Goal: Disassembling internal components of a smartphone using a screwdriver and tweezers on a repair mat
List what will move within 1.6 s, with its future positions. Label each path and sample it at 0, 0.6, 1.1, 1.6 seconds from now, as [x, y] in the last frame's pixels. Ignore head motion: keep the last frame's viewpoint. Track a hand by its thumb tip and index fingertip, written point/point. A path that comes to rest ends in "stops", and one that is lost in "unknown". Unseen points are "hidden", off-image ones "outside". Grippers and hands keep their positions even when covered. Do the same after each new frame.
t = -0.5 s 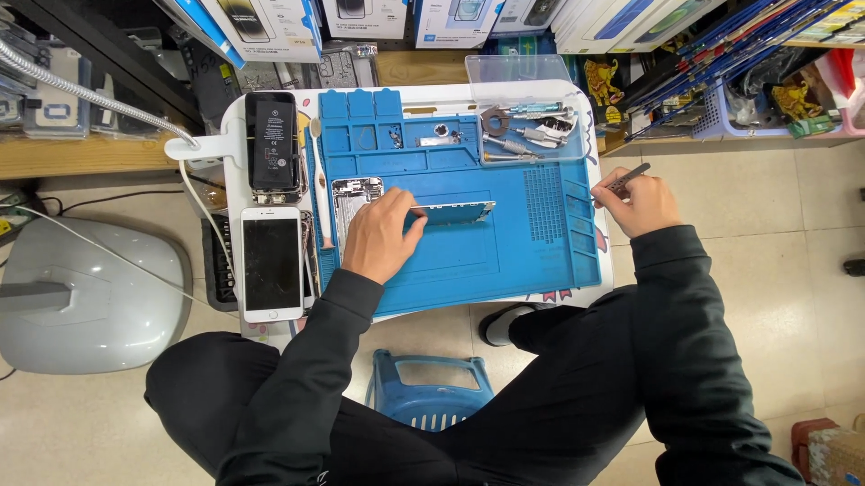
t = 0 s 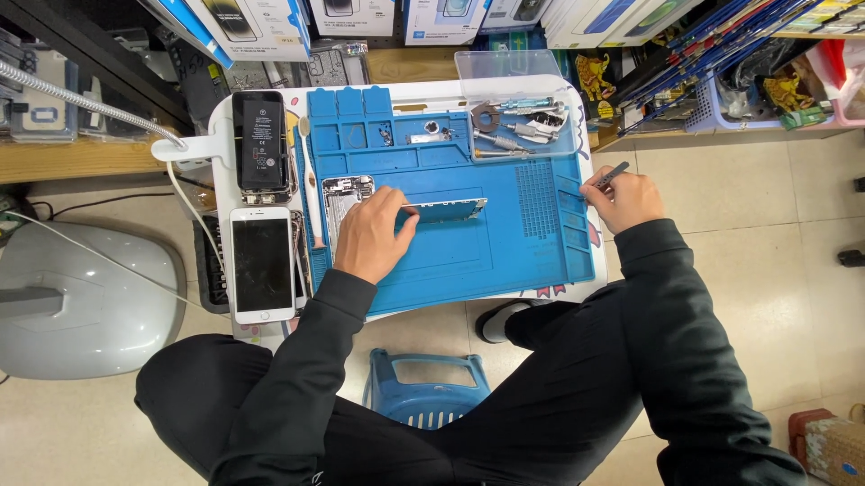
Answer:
dark metal tweezers: [607, 178] [610, 176] [539, 204] [525, 204]
left hand: [414, 219]/[405, 216] [413, 219]/[406, 217] [413, 219]/[405, 217] [417, 215]/[416, 200]
right hand: [587, 188]/[588, 188] [590, 186]/[588, 187] [529, 183]/[521, 176] [534, 183]/[514, 171]

